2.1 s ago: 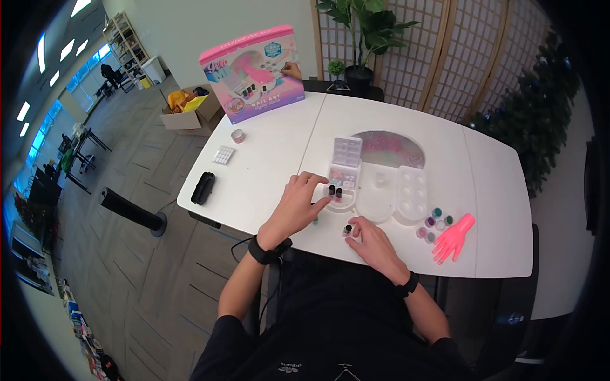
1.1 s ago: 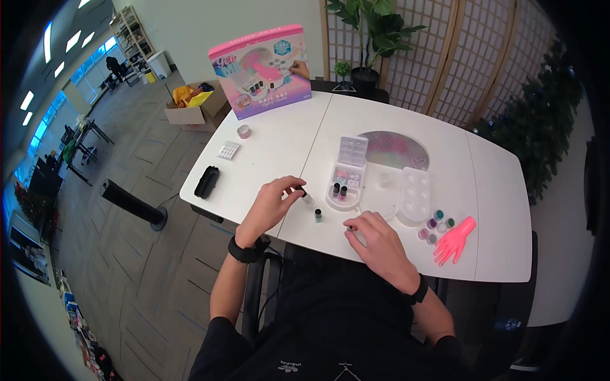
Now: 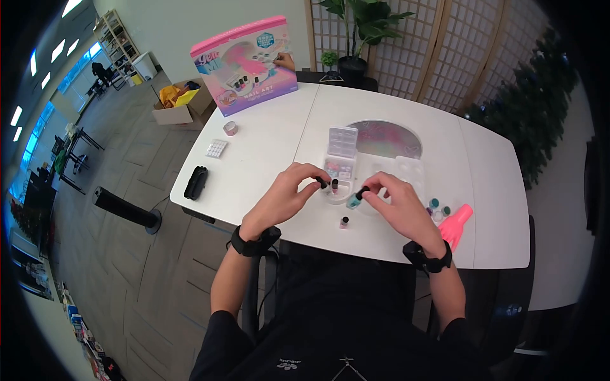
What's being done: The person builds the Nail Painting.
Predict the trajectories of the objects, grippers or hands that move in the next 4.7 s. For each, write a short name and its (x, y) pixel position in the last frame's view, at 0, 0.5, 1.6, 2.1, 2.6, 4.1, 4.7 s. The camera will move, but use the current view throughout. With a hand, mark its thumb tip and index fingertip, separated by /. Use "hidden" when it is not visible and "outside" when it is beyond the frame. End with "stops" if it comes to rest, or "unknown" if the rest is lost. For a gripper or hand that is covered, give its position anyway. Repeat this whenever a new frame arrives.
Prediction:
clear nail polish bottle with black cap: (324, 186) (345, 184) stops
teal nail polish bottle with black cap: (356, 199) (403, 224) (400, 232) stops
purple glitter pot: (428, 213) (428, 213) (428, 213) (427, 211) (434, 207) (404, 165) (404, 165)
left hand: (318, 186)/(327, 178) (339, 185)/(351, 179) (347, 192)/(352, 176) (353, 225)/(365, 209) (366, 257)/(378, 249) (384, 258)/(395, 236) (390, 243)/(399, 223)
right hand: (365, 195)/(368, 189) (409, 224)/(411, 217) (408, 233)/(412, 225) (433, 213)/(433, 208) (435, 214)/(436, 207) (413, 169)/(413, 162) (450, 213)/(449, 206)

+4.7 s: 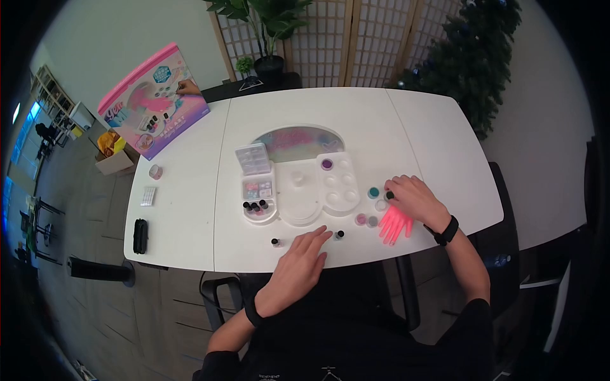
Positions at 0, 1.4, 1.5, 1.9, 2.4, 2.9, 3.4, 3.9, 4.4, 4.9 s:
green glitter pot: (389, 195) (342, 162) stops
pink glitter pot: (360, 219) (360, 219) (360, 219) (360, 219) (360, 219) (364, 217) (332, 180) stops
teal glitter pot: (374, 192) (374, 192) (374, 192) (374, 192) (374, 192) (374, 192) (374, 193) (374, 193) (374, 193) (353, 176)
left hand: (325, 255)/(329, 233) (325, 242)/(330, 223) (325, 243)/(330, 224) unknown
right hand: (394, 199)/(391, 192) (348, 167)/(342, 161) (346, 166)/(337, 159) (349, 172)/(340, 161) (366, 192)/(366, 185) (366, 222)/(370, 213) (334, 184)/(337, 178) (333, 185)/(334, 179) (376, 198)/(379, 191) (358, 182)/(359, 174)

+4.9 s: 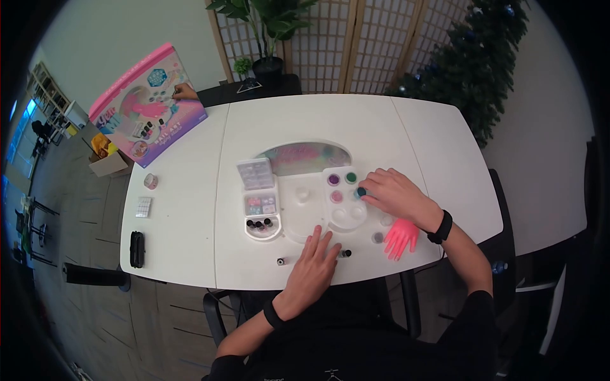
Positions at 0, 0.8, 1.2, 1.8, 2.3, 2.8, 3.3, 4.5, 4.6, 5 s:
silver glitter pot: (377, 237) (377, 237) (378, 238) (339, 213) (340, 215) (340, 215) (340, 215) (340, 215) (340, 215) hidden
white glitter pot: (386, 220) hidden hidden hidden hidden (385, 215) hidden (358, 214) (358, 214) hidden
pink plastic practice hand: (402, 234) (402, 234) (402, 234) (402, 234) (402, 234) (402, 234) (402, 234) (409, 210) (403, 207) (292, 232)
right hand: (365, 200)/(367, 190) (370, 204)/(372, 192) (380, 244)/(382, 235) (343, 220)/(343, 212) (364, 215)/(362, 203) (389, 221)/(390, 210) (364, 217)/(362, 209) (415, 221)/(407, 184) (410, 218)/(401, 176) (326, 223)/(304, 188)

